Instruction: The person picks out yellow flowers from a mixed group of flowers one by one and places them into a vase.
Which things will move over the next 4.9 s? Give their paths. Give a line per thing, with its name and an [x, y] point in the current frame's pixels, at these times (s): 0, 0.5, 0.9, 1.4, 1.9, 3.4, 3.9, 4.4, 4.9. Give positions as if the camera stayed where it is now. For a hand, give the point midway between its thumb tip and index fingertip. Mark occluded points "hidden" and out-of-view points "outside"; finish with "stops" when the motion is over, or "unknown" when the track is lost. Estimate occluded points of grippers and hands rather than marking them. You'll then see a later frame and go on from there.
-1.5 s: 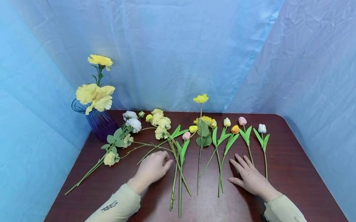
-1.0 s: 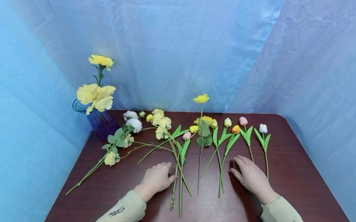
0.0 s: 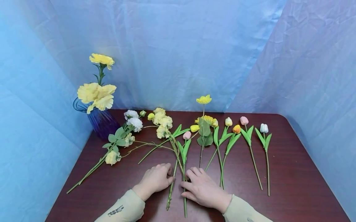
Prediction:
pink tulip: [184, 159] [191, 159] [195, 155] [202, 151] [209, 153] [218, 152] [246, 138] [263, 144] [257, 150]
left hand: [172, 176] [170, 176] [172, 177] [171, 178] [167, 177] [166, 177] [166, 176] [167, 174] [164, 174]
right hand: [182, 189] [195, 178] [202, 172] [208, 168] [216, 168] [229, 168] [252, 159] [263, 159] [260, 162]

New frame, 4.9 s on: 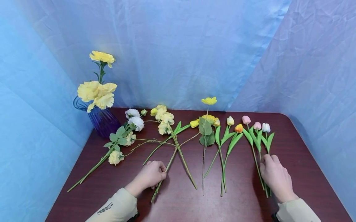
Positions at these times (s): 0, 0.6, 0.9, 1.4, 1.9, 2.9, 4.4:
yellow poppy stem: [177, 146] [177, 146] [177, 146] [177, 146] [175, 146] [172, 142] [142, 129]
pale yellow rose spray: [170, 131] [170, 131] [170, 131] [171, 131] [176, 127] [190, 119] [220, 119]
left hand: [165, 173] [164, 174] [165, 174] [165, 174] [164, 172] [160, 170] [134, 159]
right hand: [262, 162] [213, 165] [194, 172] [193, 174] [199, 173] [220, 163] [246, 169]

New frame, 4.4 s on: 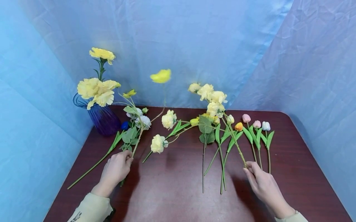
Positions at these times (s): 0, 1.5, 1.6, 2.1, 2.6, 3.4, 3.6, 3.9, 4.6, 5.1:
yellow poppy stem: [142, 127] [155, 92] [153, 91] [137, 87] [129, 89] [118, 83] [113, 82] [107, 82] [98, 82] [98, 84]
pale yellow rose spray: [220, 117] [201, 133] stops
left hand: [134, 157] [106, 100] [104, 98] [101, 97] [104, 99] [109, 95] [106, 94] [104, 95] [100, 88] [102, 87]
right hand: [246, 167] [231, 174] stops

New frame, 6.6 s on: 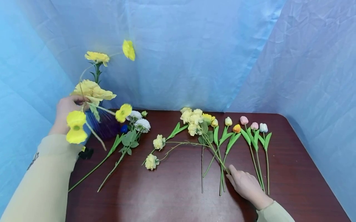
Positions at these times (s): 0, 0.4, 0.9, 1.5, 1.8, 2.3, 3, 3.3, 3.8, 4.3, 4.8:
pale yellow rose spray: [200, 134] [199, 134] [196, 133] [188, 136] [186, 137] [182, 139] [177, 140] [176, 140] [176, 141] [185, 140] [201, 143]
left hand: [90, 102] [90, 105] [95, 124] [160, 149] [183, 158] [189, 165] [179, 161] [175, 160] [176, 165] [177, 166] [174, 161]
right hand: [229, 175] [228, 175] [219, 177] [202, 182] [197, 181] [202, 178] [223, 165] [222, 168] [222, 169] unknown

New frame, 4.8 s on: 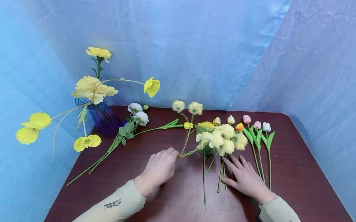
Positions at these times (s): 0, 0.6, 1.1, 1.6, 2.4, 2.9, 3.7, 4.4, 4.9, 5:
pale yellow rose spray: [204, 142] [192, 131] [169, 114] [152, 100] [126, 90] [106, 86] [94, 89] stops
left hand: [176, 159] [156, 126] [138, 106] [127, 96] [109, 92] [100, 97] [99, 103] [138, 125] [155, 135] [155, 136]

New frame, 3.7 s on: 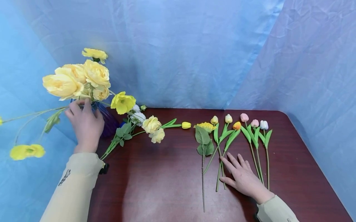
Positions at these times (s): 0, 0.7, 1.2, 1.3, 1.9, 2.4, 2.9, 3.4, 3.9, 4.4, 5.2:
yellow tulip: [161, 127] [161, 127] [161, 127] [162, 129] [162, 141] [166, 143] [172, 142] [169, 136] [148, 129] [101, 119] [84, 97]
sunflower with broad leaves: [203, 147] [203, 147] [203, 147] [203, 147] [203, 147] [203, 147] [191, 148] stops
cream tulip: [218, 145] [218, 145] [218, 145] [218, 145] [218, 145] [209, 148] [200, 149] [198, 147] stops
cream tulip: [220, 141] [220, 141] [220, 141] [220, 141] [220, 141] [220, 141] [213, 143] stops
orange tulip: [226, 149] [226, 149] [226, 149] [226, 149] [226, 149] [218, 148] [208, 149] [205, 151] stops
left hand: [95, 104] [135, 126] [153, 135] [153, 137] [154, 148] [159, 152] [164, 148] [160, 142] [146, 132] [116, 112] [96, 99]

